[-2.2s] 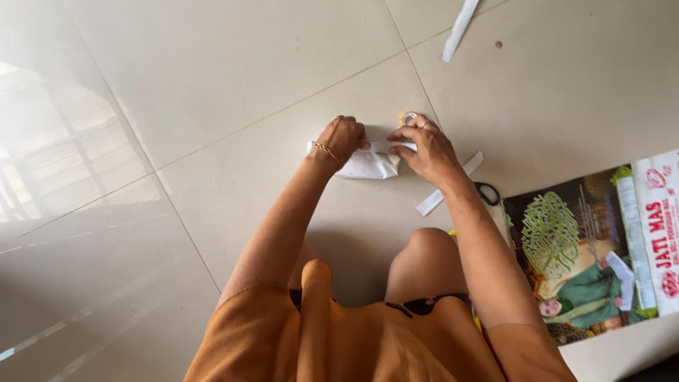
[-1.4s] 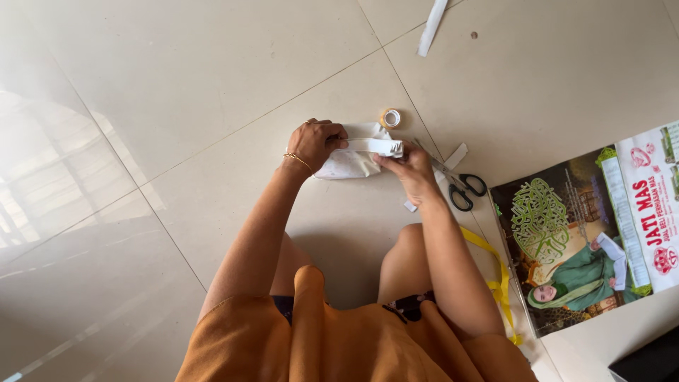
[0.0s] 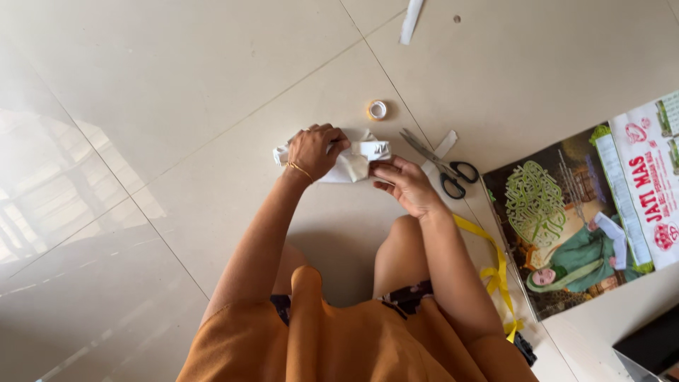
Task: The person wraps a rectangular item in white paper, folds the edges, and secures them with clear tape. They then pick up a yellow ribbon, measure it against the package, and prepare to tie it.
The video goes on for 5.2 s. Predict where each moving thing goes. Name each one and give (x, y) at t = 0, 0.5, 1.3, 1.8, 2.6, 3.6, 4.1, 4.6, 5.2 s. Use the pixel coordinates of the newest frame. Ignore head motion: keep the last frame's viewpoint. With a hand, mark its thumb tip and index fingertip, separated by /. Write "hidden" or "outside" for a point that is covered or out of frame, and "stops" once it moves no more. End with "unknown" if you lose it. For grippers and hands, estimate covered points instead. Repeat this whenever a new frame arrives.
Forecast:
white paper-wrapped package: (333, 156) (337, 155) (339, 158) (337, 160) (340, 156) (340, 154) (338, 151) (340, 149) (343, 143)
small roll of clear tape: (376, 109) (376, 109) (376, 109) (376, 109) (376, 109) (376, 109) (376, 109) (376, 109) (388, 116)
left hand: (347, 142)/(342, 144) (347, 141)/(343, 144) (352, 146)/(347, 145) (338, 151)/(332, 147) (299, 152)/(305, 140) (333, 148)/(330, 152) (329, 148)/(332, 149) (321, 145)/(335, 145) (331, 141)/(338, 139)
right hand: (380, 171)/(375, 161) (371, 163)/(371, 164) (363, 146)/(360, 148) (351, 162)/(341, 149) (345, 179)/(337, 147) (348, 177)/(345, 148) (409, 169)/(393, 157) (409, 129)/(405, 124) (391, 116)/(398, 110)

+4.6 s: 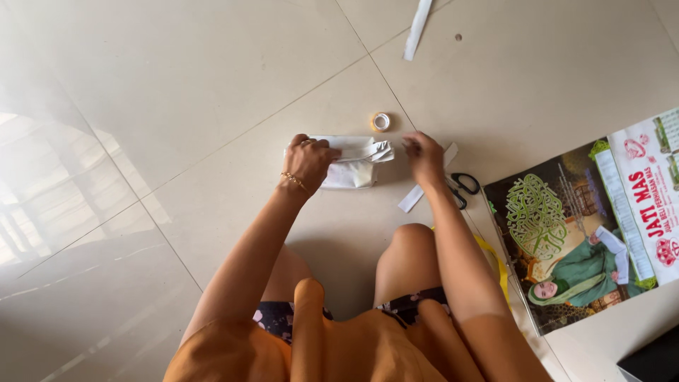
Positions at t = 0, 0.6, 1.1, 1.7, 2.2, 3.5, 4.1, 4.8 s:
small roll of clear tape: (380, 121) (388, 130) (353, 178) (348, 180) (352, 174) (349, 180) (352, 175) (363, 180)
left hand: (324, 157)/(338, 157) (333, 153)/(340, 152) (333, 162)/(341, 150) (342, 182)/(348, 168) (366, 183)/(358, 173) (359, 165)/(352, 180) (360, 170)/(359, 157) (364, 178)/(367, 165)
right hand: (408, 143)/(405, 139) (391, 130)/(398, 125) (370, 172)/(364, 165) (371, 176)/(365, 175) (368, 175)/(369, 173) (355, 185)/(359, 182) (364, 181)/(367, 183) (382, 189)/(375, 184)

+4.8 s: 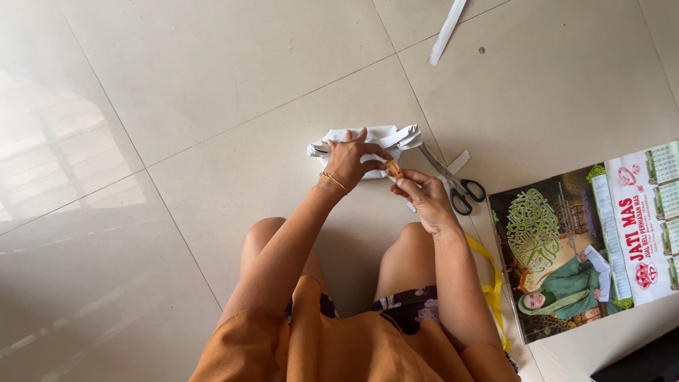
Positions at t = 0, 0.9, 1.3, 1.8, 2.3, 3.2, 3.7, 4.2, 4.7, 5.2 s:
small roll of clear tape: (394, 170) (397, 168) (394, 174) (379, 180) (380, 176) (387, 166) stops
right hand: (401, 181)/(394, 175) (402, 178)/(395, 173) (398, 177)/(391, 173) (387, 188)/(388, 178) (389, 182)/(386, 172) (387, 176)/(394, 164) (386, 175)/(396, 159) (387, 173)/(392, 166) (387, 172)/(395, 160) (388, 171)/(396, 157)

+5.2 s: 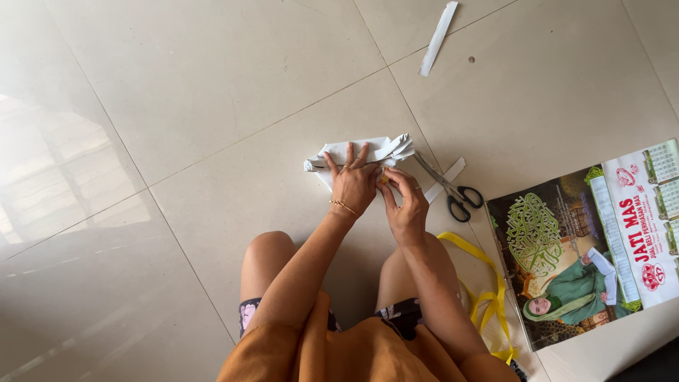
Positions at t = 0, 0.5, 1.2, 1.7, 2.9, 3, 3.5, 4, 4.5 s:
right hand: (382, 184)/(389, 169) (386, 180)/(392, 170) (393, 177)/(395, 175) (386, 182)/(389, 169) (390, 181)/(395, 177) (390, 179)/(396, 175) (393, 181)/(394, 168) (397, 177)/(398, 177) (400, 181)/(408, 173)

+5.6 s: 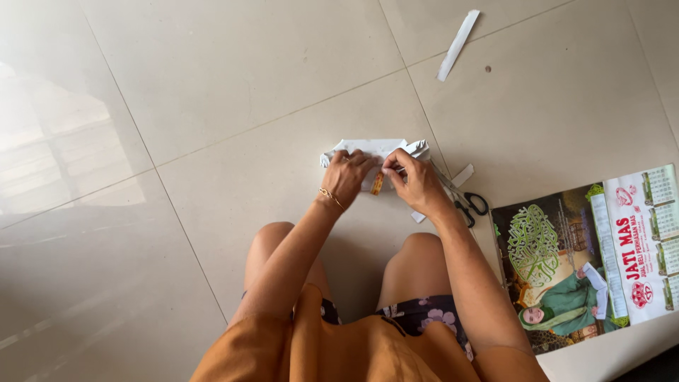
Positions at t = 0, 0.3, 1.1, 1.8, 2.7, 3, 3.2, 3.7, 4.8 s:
left hand: (359, 170)/(374, 158) (368, 175)/(368, 158) (387, 180)/(371, 172) (378, 175)/(376, 172) (381, 174)/(378, 193) (382, 173)/(379, 194) (381, 174)/(379, 193) (378, 186)/(373, 180) (373, 186)/(368, 187)
right hand: (385, 170)/(390, 167) (382, 166)/(387, 160) (380, 154)/(378, 153) (375, 145)/(375, 144) (371, 142)/(376, 142) (377, 142)/(373, 143) (391, 161)/(376, 151) (393, 174)/(373, 156) (394, 176)/(366, 164)

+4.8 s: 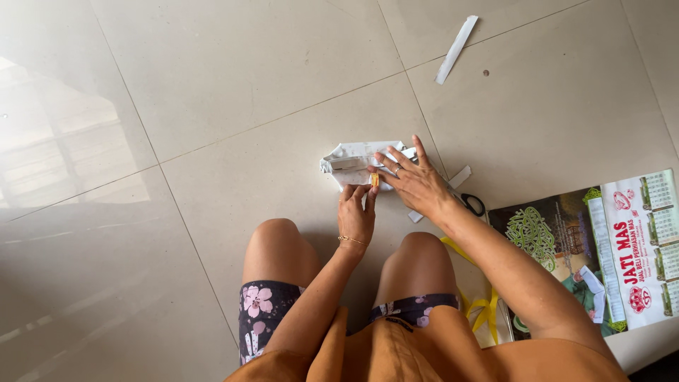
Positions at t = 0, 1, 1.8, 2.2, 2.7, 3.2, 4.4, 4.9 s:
white paper-wrapped package: (368, 164) (369, 164) (367, 164) (366, 161) (366, 152) (368, 145) stops
small roll of clear tape: (375, 180) (373, 179) (373, 182) (372, 179) (364, 172) (354, 160) (343, 155) (324, 150)
black-handled scissors: (458, 196) (458, 196) (458, 196) (458, 196) (452, 195) (461, 195) (388, 195) (429, 177)
left hand: (375, 188)/(371, 189) (373, 188)/(368, 188) (371, 189)/(371, 190) (370, 188)/(369, 189) (360, 179)/(360, 179) (345, 160)/(348, 161) (335, 155)/(339, 154) (350, 144)/(324, 156)
right hand: (396, 179)/(369, 166) (399, 172)/(371, 170) (394, 173)/(372, 172) (398, 171)/(368, 172) (452, 216)/(468, 198) (453, 215)/(458, 195) (385, 209)/(376, 210) (424, 187)/(431, 177)

